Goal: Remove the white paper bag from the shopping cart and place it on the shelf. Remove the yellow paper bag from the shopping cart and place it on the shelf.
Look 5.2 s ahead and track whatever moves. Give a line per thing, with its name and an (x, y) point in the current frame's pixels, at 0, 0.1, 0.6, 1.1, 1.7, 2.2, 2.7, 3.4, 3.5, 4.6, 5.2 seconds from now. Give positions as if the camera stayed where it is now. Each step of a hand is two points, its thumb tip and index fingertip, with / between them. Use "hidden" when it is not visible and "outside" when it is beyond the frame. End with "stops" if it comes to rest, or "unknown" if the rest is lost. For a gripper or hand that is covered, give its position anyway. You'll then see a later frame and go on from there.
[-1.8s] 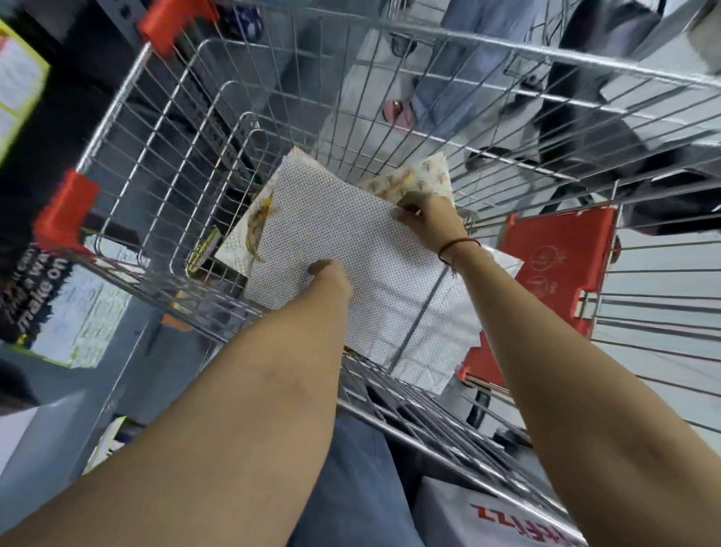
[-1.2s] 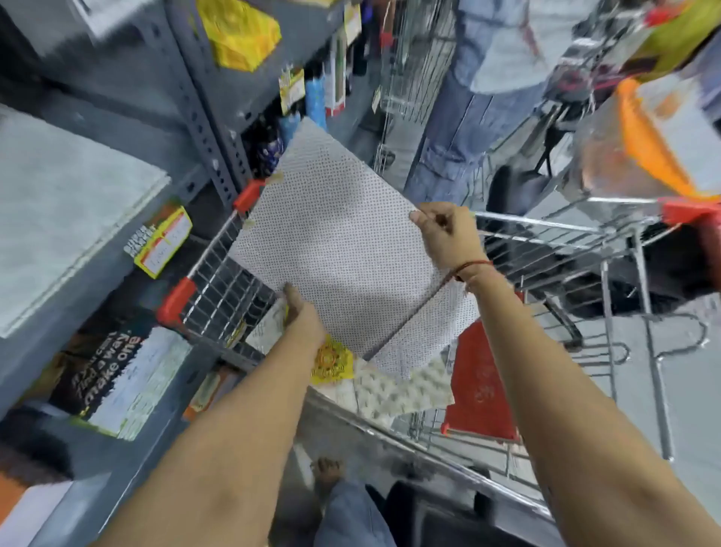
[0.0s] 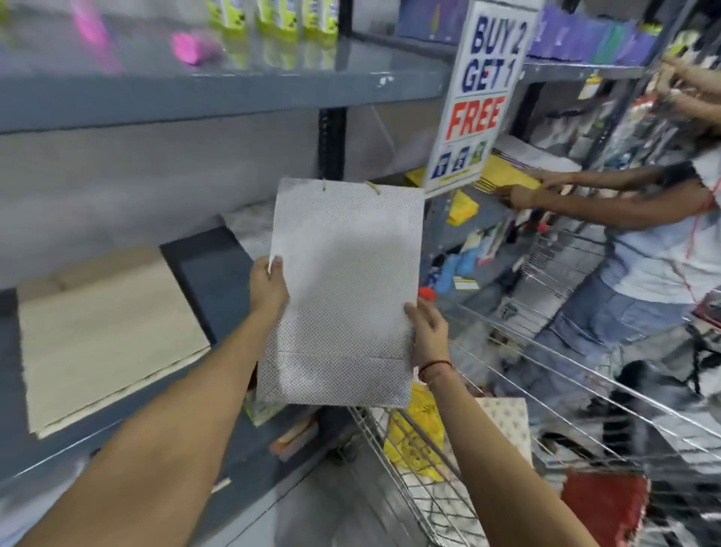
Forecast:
white dotted paper bag: (342, 293) (321, 283) (311, 254) (299, 253) stops
yellow floral paper bag: (415, 432) (415, 432) (415, 432) (415, 432) (415, 432) (424, 426) (416, 428) (423, 316) (392, 305) outside outside
left hand: (277, 255)/(283, 265) (247, 251)/(257, 265) (274, 250)/(268, 259) (289, 269)/(267, 255) (357, 261)/(349, 245) (442, 401)/(421, 381) (420, 413)/(390, 398) (400, 303)/(403, 299) (366, 295)/(368, 295) outside outside
right hand: (406, 308)/(409, 300) (384, 307)/(389, 293) (377, 262)/(382, 255) (368, 252)/(380, 253) (421, 280)/(424, 279) (459, 440)/(465, 443) (433, 430)/(439, 438) (450, 326)/(456, 331) (418, 311)/(417, 310) outside (84, 339)/(92, 324)

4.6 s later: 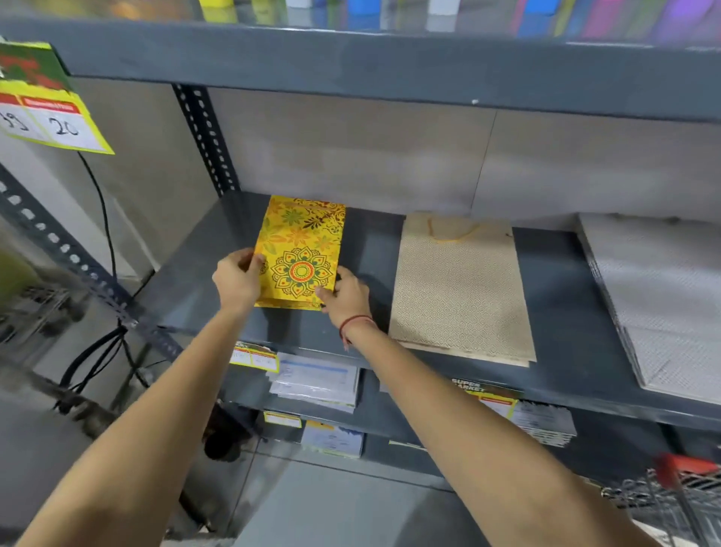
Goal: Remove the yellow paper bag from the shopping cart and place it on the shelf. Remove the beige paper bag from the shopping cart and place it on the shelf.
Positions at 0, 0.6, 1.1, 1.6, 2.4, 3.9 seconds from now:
yellow floral paper bag: (299, 250) (302, 265) stops
beige paper bag with leaf motifs: outside outside outside outside outside (515, 275)
left hand: (260, 255)/(259, 253) (407, 268)/(400, 251) outside outside outside (442, 293)/(435, 310)
right hand: (316, 293)/(325, 283) (458, 296)/(463, 284) outside outside outside (547, 335)/(561, 315)

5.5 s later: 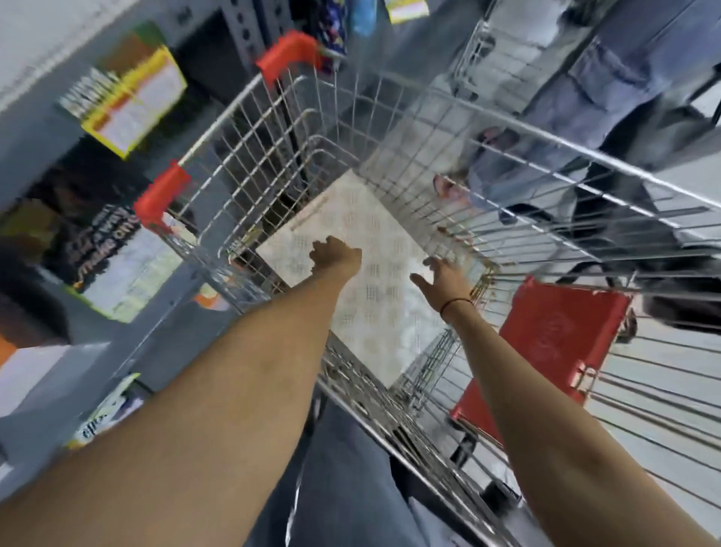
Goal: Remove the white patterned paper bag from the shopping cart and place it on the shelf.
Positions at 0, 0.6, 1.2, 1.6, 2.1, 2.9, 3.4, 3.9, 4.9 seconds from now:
white paper bag with gold lattice pattern: (366, 276) (359, 278) (393, 286) (342, 262) (211, 174) outside outside outside outside
right hand: (410, 277)/(424, 266) (398, 268)/(429, 248) (434, 261)/(458, 252) (433, 241)/(447, 260) (278, 239)/(301, 296) outside outside outside (86, 30)/outside

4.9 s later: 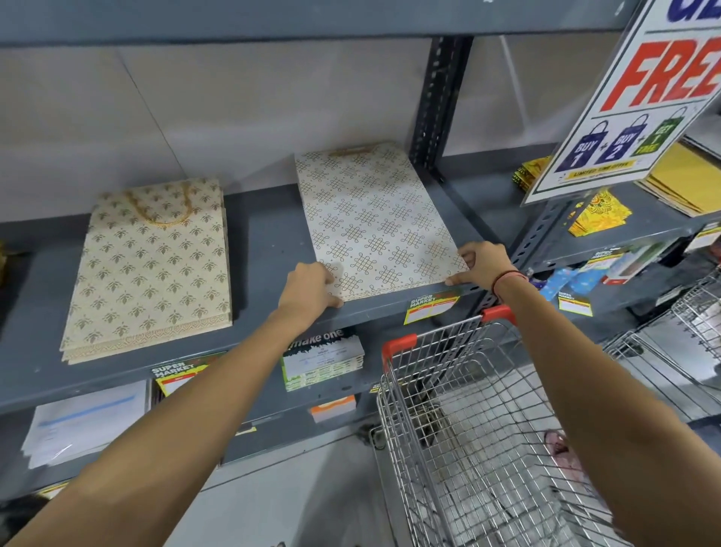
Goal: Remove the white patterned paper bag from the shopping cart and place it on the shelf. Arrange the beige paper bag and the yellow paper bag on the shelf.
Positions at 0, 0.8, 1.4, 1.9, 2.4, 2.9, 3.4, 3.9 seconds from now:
beige paper bag with leaf motifs: (152, 265) (147, 261) (149, 266) (156, 263) (175, 260) stops
white paper bag with gold lattice pattern: (375, 220) (404, 211) stops
left hand: (344, 302)/(326, 275) (89, 335)/(78, 341) (78, 372)/(74, 349) (76, 361)/(72, 344) outside outside outside outside
right hand: (444, 286)/(460, 256) (196, 304)/(233, 274) (201, 339)/(221, 306) (200, 336)/(221, 305) outside/(24, 312) outside outside outside

